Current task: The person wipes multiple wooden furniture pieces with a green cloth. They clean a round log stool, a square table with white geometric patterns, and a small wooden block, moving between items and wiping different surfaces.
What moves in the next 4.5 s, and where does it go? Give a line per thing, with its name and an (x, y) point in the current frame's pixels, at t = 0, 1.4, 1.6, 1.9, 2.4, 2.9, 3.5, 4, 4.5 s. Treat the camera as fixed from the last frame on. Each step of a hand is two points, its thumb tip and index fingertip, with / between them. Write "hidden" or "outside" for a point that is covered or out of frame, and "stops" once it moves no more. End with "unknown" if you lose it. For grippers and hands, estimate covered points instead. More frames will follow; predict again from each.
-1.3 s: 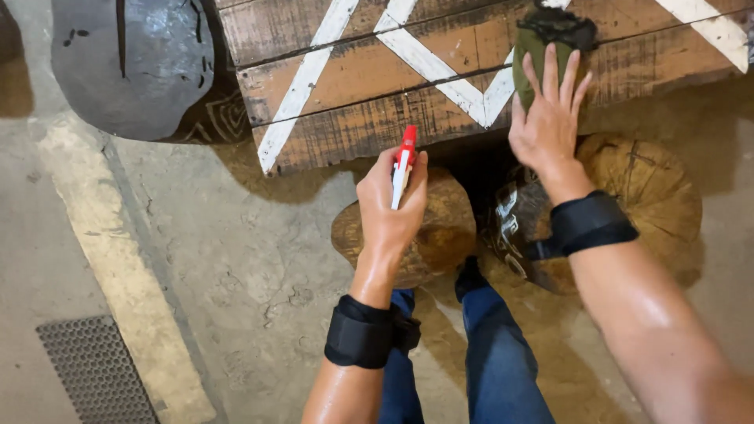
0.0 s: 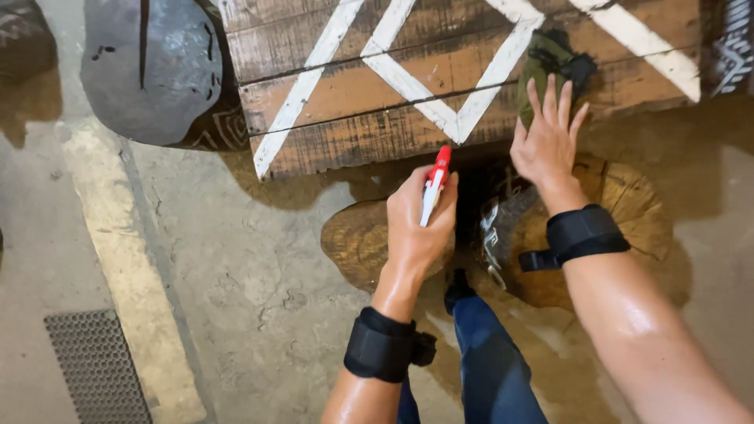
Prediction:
white spray bottle with red nozzle: (435, 188) outside outside outside hidden hidden hidden outside outside
green cloth with black edge: (551, 75) outside outside outside outside outside outside outside outside
left hand: (454, 179)/(442, 171) outside outside unknown
right hand: (518, 118)/(532, 81) outside outside outside outside outside outside outside outside

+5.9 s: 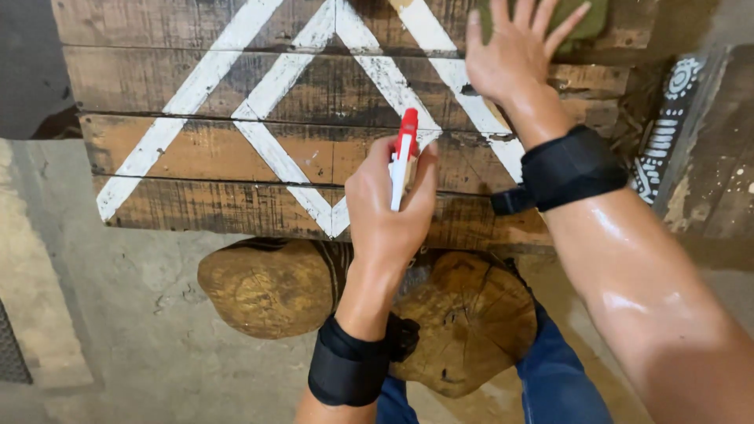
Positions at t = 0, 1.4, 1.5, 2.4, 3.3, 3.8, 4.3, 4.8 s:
white spray bottle with red nozzle: (403, 160) (459, 114) (439, 118) (458, 182) (481, 221) (400, 260) (389, 262) (449, 282)
green cloth with black edge: (548, 18) (620, 22) (604, 20) (546, 38) (640, 121) (477, 104) (425, 129) (585, 169)
left hand: (433, 147)/(411, 145) (504, 95)/(477, 81) (478, 99)/(453, 84) (492, 178)/(470, 163) (510, 222)/(472, 225) (429, 258)/(410, 247) (418, 262)/(397, 250) (483, 284)/(459, 272)
right hand: (476, 15)/outside (549, 44)/outside (530, 49)/outside (548, 71)/(568, 42) (664, 124)/(651, 100) (429, 104)/(448, 62) (391, 173)/(381, 134) (545, 177)/(573, 137)

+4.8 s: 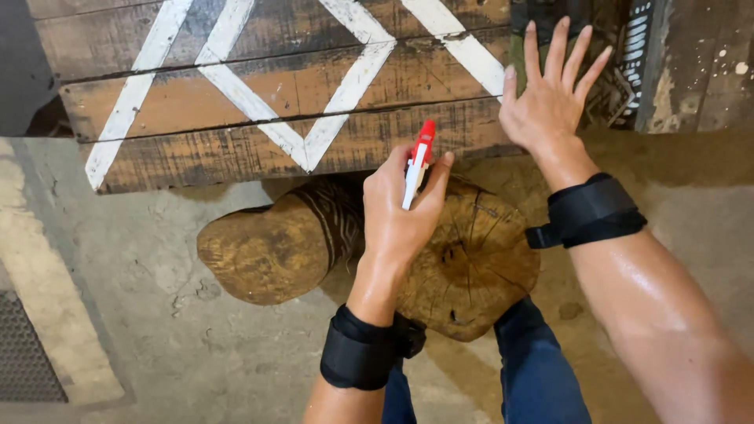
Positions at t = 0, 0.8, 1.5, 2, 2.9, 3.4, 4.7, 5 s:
white spray bottle with red nozzle: (417, 166) (333, 209) (372, 221) (341, 218) (381, 231) (321, 280) hidden hidden
green cloth with black edge: (549, 53) (378, 88) (538, 84) (421, 104) (545, 99) (364, 155) hidden outside
left hand: (449, 158)/(426, 156) (355, 202)/(342, 196) (397, 215)/(382, 208) (365, 213)/(350, 208) (406, 226)/(389, 218) (346, 272)/(332, 265) unknown
right hand: (511, 71)/(532, 24) (351, 141)/(344, 95) (509, 115)/(530, 109) (367, 141)/(375, 95) (504, 134)/(530, 92) (343, 207)/(345, 152) unknown

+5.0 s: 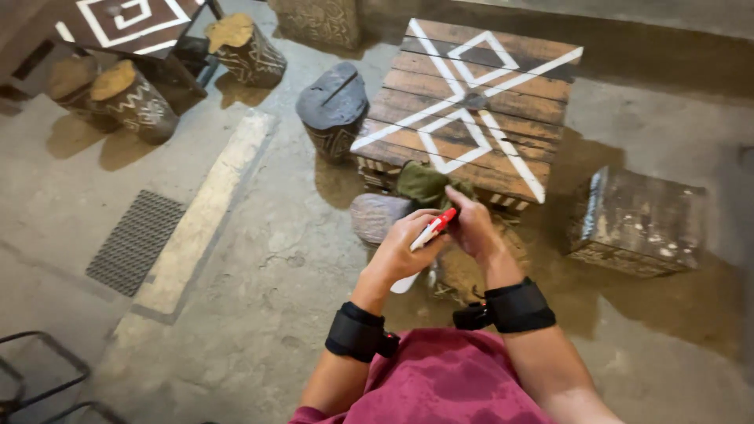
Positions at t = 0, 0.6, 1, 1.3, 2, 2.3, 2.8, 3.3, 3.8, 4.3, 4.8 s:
white spray bottle with red nozzle: (431, 231) (288, 240) (289, 226) (293, 219) (332, 205) (351, 210) (355, 214) (343, 219) (342, 222) (347, 224) (345, 229)
green cloth with black edge: (429, 186) (377, 201) (383, 183) (378, 179) (384, 197) (396, 197) (389, 203) (384, 202) (358, 202) (393, 200) (411, 200)
left hand: (446, 238)/(444, 220) (300, 239)/(295, 238) (302, 225)/(298, 223) (304, 214)/(301, 212) (338, 205)/(336, 201) (356, 210)/(352, 209) (360, 213)/(354, 217) (349, 216)/(345, 215) (348, 219)/(344, 217) (353, 222)/(349, 220) (351, 225)/(348, 223)
right hand: (455, 191)/(447, 203) (388, 195)/(378, 188) (391, 174)/(380, 166) (388, 171)/(375, 164) (391, 195)/(389, 189) (400, 195)/(401, 190) (393, 202)/(394, 196) (367, 212)/(379, 196) (352, 222)/(345, 206) (380, 205)/(386, 193) (395, 202)/(407, 192)

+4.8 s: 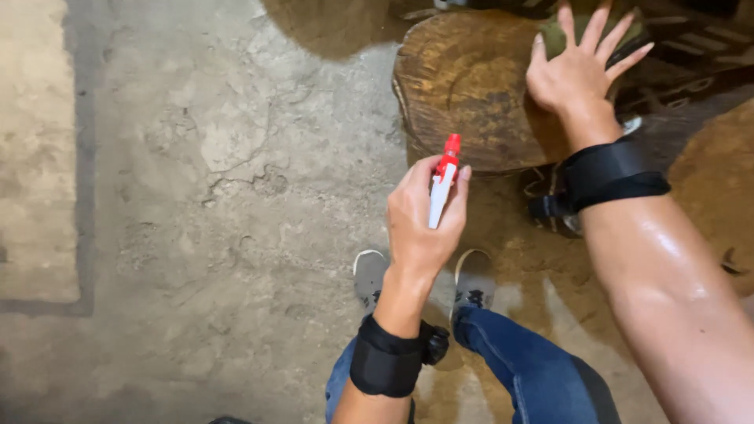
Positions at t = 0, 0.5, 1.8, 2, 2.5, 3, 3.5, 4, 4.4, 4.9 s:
white spray bottle with red nozzle: (443, 183) (431, 183) (445, 167) (433, 161) (475, 176) (435, 208) hidden hidden hidden hidden
green cloth with black edge: (589, 35) (425, 83) (504, 80) (448, 100) (581, 93) (453, 126) hidden hidden hidden hidden
left hand: (465, 171)/(448, 161) (451, 170)/(435, 162) (461, 162)/(451, 149) (448, 159)/(437, 136) (493, 173)/(485, 163) (458, 205)/(450, 191) unknown
right hand: (536, 45)/(567, 7) (408, 133)/(397, 81) (464, 116)/(476, 66) (428, 170)/(421, 117) (535, 130)/(552, 86) (422, 191)/(425, 132) outside/(579, 379) unknown

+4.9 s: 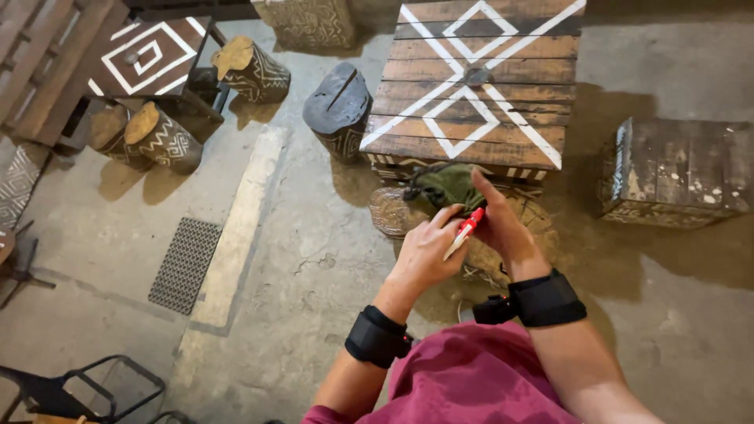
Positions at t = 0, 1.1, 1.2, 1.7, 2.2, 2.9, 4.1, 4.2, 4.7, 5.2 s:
white spray bottle with red nozzle: (463, 236) (564, 245) (577, 235) (530, 248) (499, 252) (496, 265) (507, 259) (508, 258) (497, 266) (517, 261)
green cloth with black edge: (448, 188) (650, 194) (656, 182) (596, 212) (545, 233) (515, 210) (521, 200) (529, 200) (500, 222) (520, 223)
left hand: (466, 245)/(463, 223) (578, 238)/(568, 230) (590, 224)/(583, 217) (537, 244)/(529, 242) (505, 248)/(499, 251) (500, 259)/(495, 261) (511, 252)/(505, 252) (512, 252)/(506, 252) (500, 260)/(496, 261) (523, 255)/(518, 256)
right hand: (477, 172)/(448, 178) (678, 195)/(639, 184) (679, 183)/(643, 173) (612, 217)/(595, 209) (556, 240)/(548, 230) (500, 221)/(504, 206) (509, 212)/(506, 197) (515, 208)/(512, 194) (495, 246)/(484, 231) (519, 244)/(507, 231)

